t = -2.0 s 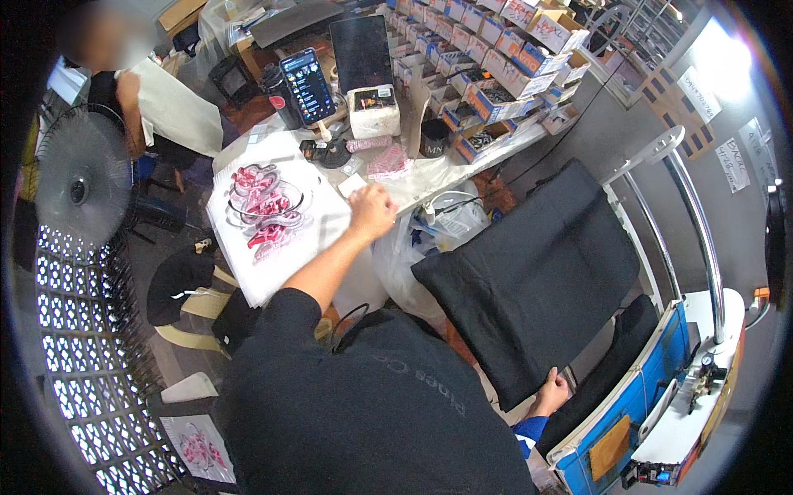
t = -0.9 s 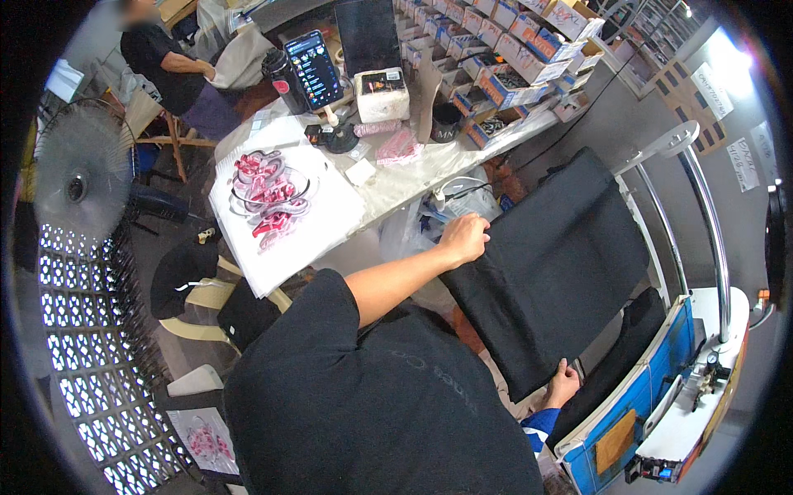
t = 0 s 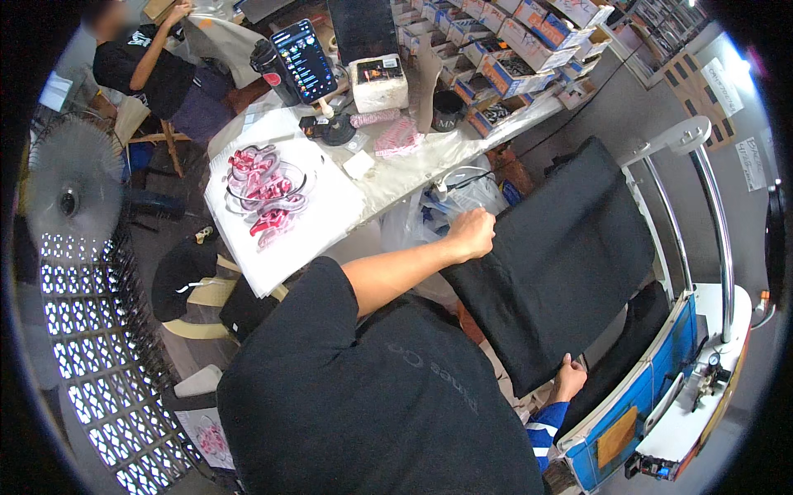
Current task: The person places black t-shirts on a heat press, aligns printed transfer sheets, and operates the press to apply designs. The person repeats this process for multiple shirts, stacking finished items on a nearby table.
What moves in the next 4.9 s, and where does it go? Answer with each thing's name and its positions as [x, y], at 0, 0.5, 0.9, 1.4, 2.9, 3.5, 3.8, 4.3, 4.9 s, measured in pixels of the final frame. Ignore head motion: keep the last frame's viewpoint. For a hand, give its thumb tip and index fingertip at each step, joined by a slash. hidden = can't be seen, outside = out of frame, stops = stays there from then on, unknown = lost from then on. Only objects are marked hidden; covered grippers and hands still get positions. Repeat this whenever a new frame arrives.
black t-shirt: [558, 262] [552, 266] [544, 263] [542, 265] [561, 272] [565, 260] stops
left hand: [490, 236]/[488, 228] [493, 220]/[485, 224] [461, 220]/[459, 223] [456, 212]/[459, 217] [497, 239]/[495, 226] [360, 156]/[359, 153] [393, 147]/[389, 141] [394, 133]/[393, 134] [396, 146]/[392, 144]
right hand: [567, 354]/[569, 365] [569, 363]/[558, 353] [561, 378]/[555, 369] [560, 381]/[556, 373] [570, 356]/[577, 363] [544, 307]/[566, 295] stops

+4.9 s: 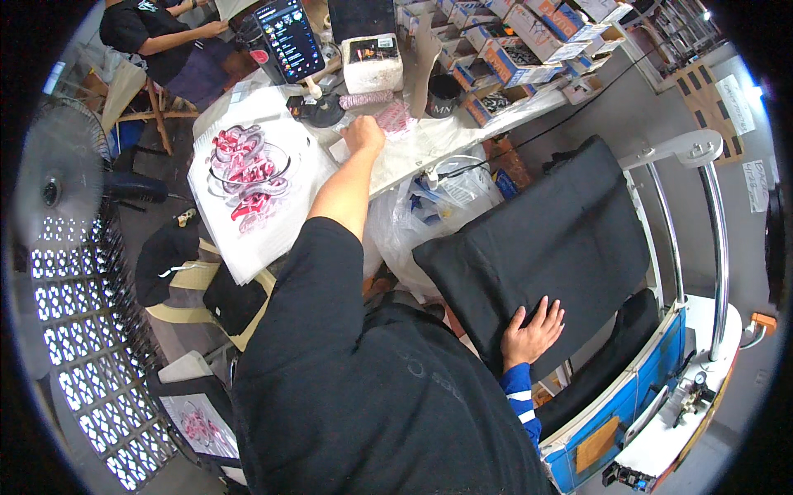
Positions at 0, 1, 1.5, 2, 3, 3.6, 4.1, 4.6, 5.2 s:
small pink-lettered transfer sheet: hidden [525, 320] [560, 316] [603, 286] [628, 264] stops
left hand: [376, 130]/[372, 127] [524, 319]/[532, 310] [590, 210]/[600, 203] [616, 186]/[620, 185] [623, 223]/[631, 225] [601, 266]/[612, 254] [597, 255]/[610, 249] stops
right hand: [523, 309]/[547, 298] [519, 320]/[516, 317] [556, 331]/[554, 328] [603, 298]/[603, 295] [606, 276]/[618, 274] [627, 288]/[635, 292] [603, 278]/[618, 278] stops

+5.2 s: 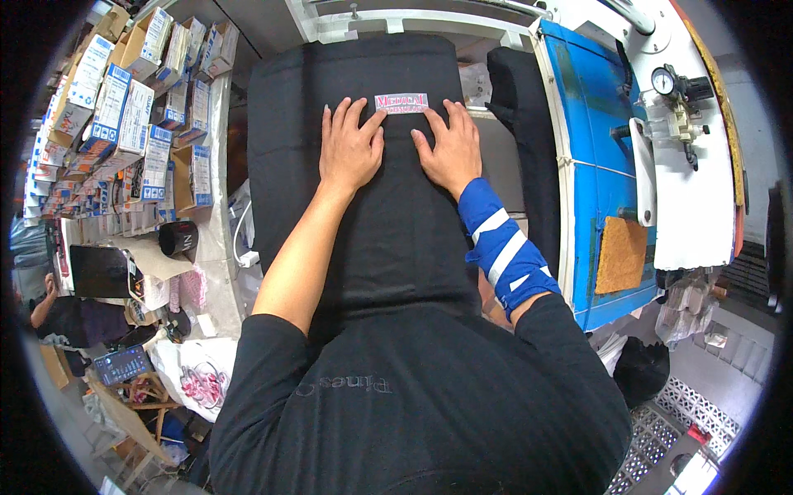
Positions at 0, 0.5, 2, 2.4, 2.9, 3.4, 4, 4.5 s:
black t-shirt with large Medical Technology print: [530, 148] [530, 148] [530, 148] [530, 148] [530, 148] [530, 148] [530, 148] [579, 161]
small pink-lettered transfer sheet: [401, 104] [405, 105] [415, 117] [415, 117] [415, 117] [415, 117] hidden hidden
blue and white sliding heat press head: [639, 171] [639, 171] [639, 171] [639, 171] [634, 180] [623, 190] [483, 251] [436, 250]
left hand: [378, 130]/[382, 110] [375, 107]/[378, 102] [375, 126]/[370, 105] [375, 120]/[370, 99] [375, 120]/[370, 100] [362, 123]/[356, 102] [240, 304]/[231, 292] [316, 362]/[312, 355]
right hand: [417, 133]/[429, 108] [429, 111]/[437, 101] [662, 256]/[662, 256] [664, 252]/[663, 251] [661, 251]/[662, 253] [621, 270]/[648, 277] [474, 351]/[591, 333] [562, 280]/[568, 277]

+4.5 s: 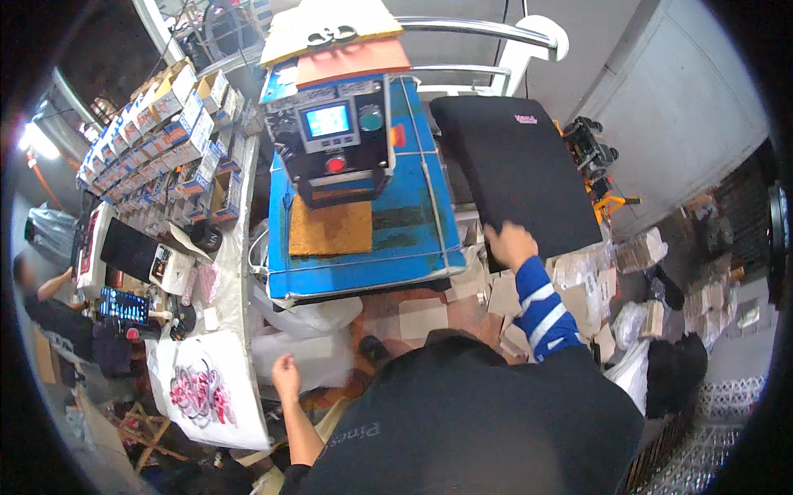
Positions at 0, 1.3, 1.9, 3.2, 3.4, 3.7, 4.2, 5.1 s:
black t-shirt with large Medical Technology print: [520, 173] [488, 434] [545, 358] [558, 219] [538, 185] [513, 224] [525, 251] [525, 251]
left hand: [293, 357]/[292, 353] [509, 450]/[483, 440] [509, 429]/[498, 422] [461, 180]/[450, 186] [461, 77]/[448, 73] [437, 112]/[436, 117] [519, 156]/[515, 144] [487, 138]/[481, 133]
right hand: [488, 224]/[500, 228] [540, 445]/[530, 429] [615, 344]/[616, 339] [653, 158]/[651, 155] [628, 104]/[626, 100] [583, 130]/[583, 132] [539, 161]/[540, 146] [557, 152]/[560, 149]

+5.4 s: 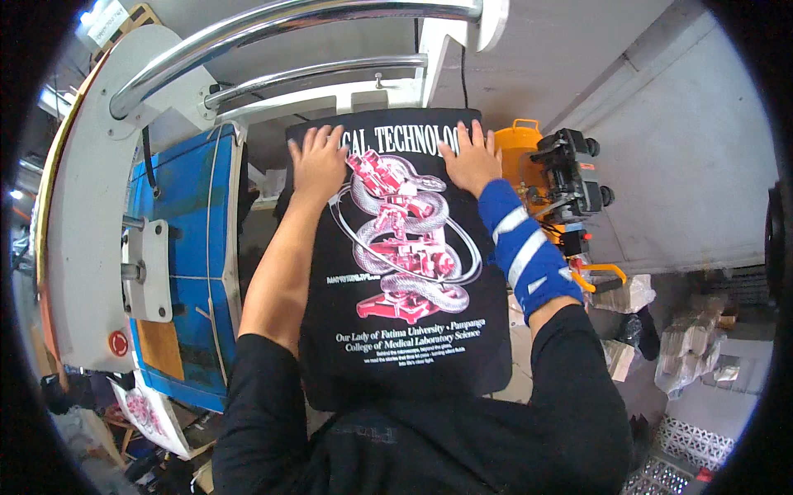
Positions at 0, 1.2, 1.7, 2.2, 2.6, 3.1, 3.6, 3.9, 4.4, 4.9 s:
black t-shirt with large Medical Technology print: [399, 254] [399, 293] [400, 302] [400, 292] [402, 297] stops
left hand: [345, 153]/[337, 133] [379, 378]/[382, 359] [386, 398]/[382, 377] [390, 395]/[383, 368] [328, 359]/[312, 341] [317, 365]/[311, 351] [392, 381]/[387, 358] [394, 381]/[394, 363] [393, 377]/[384, 356] [275, 428]/[272, 431]
right hand: [442, 149]/[462, 127] [426, 375]/[440, 348] [437, 386]/[443, 373] [471, 362]/[479, 352] [449, 373]/[457, 360] [405, 377]/[419, 349] [416, 380]/[418, 357] [422, 381]/[426, 360] [425, 362]/[437, 341] [409, 375]/[416, 348]

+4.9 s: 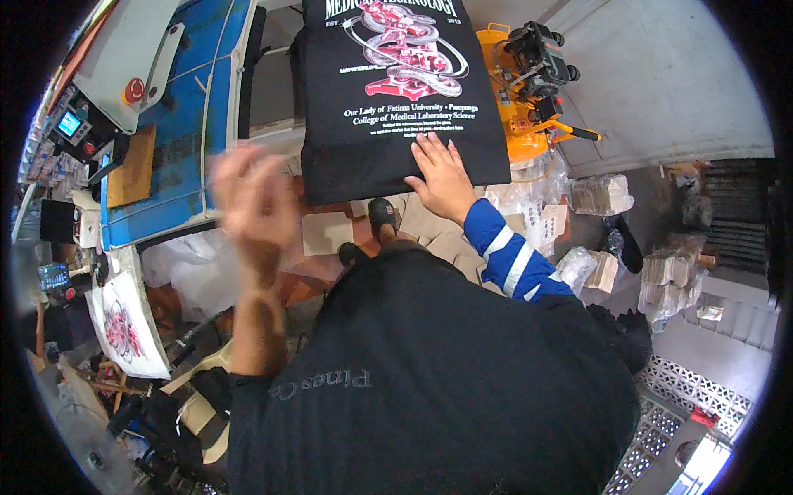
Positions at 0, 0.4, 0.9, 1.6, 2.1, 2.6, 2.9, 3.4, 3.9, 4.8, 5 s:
black t-shirt: [250, 99] [250, 99] [250, 99] [250, 99] [250, 99] [250, 99] [144, 135] [247, 124] [379, 272] [228, 238] [229, 235]
blue and white sliding heat press head: [159, 87] [163, 88] [164, 81] [318, 41] [368, 24] [350, 12] stops
left hand: [275, 175]/[275, 158] [126, 143]/[103, 150] [152, 125]/[121, 127] [272, 297]/[270, 288] [172, 291]/[172, 285] [127, 184]/[145, 186] [131, 109]/[148, 102] [109, 114]/[99, 77] [193, 256]/[211, 251] [121, 267]/[118, 263] [120, 263]/[115, 258]
right hand: [409, 176]/[415, 145] [413, 173]/[415, 146] [472, 234]/[475, 224] [356, 2]/outside [493, 1]/[527, 6] [524, 46]/[547, 43] [242, 140]/[244, 122] [86, 115]/[95, 99] [260, 450]/[274, 424] [288, 233]/[283, 221] [283, 220]/[281, 213]

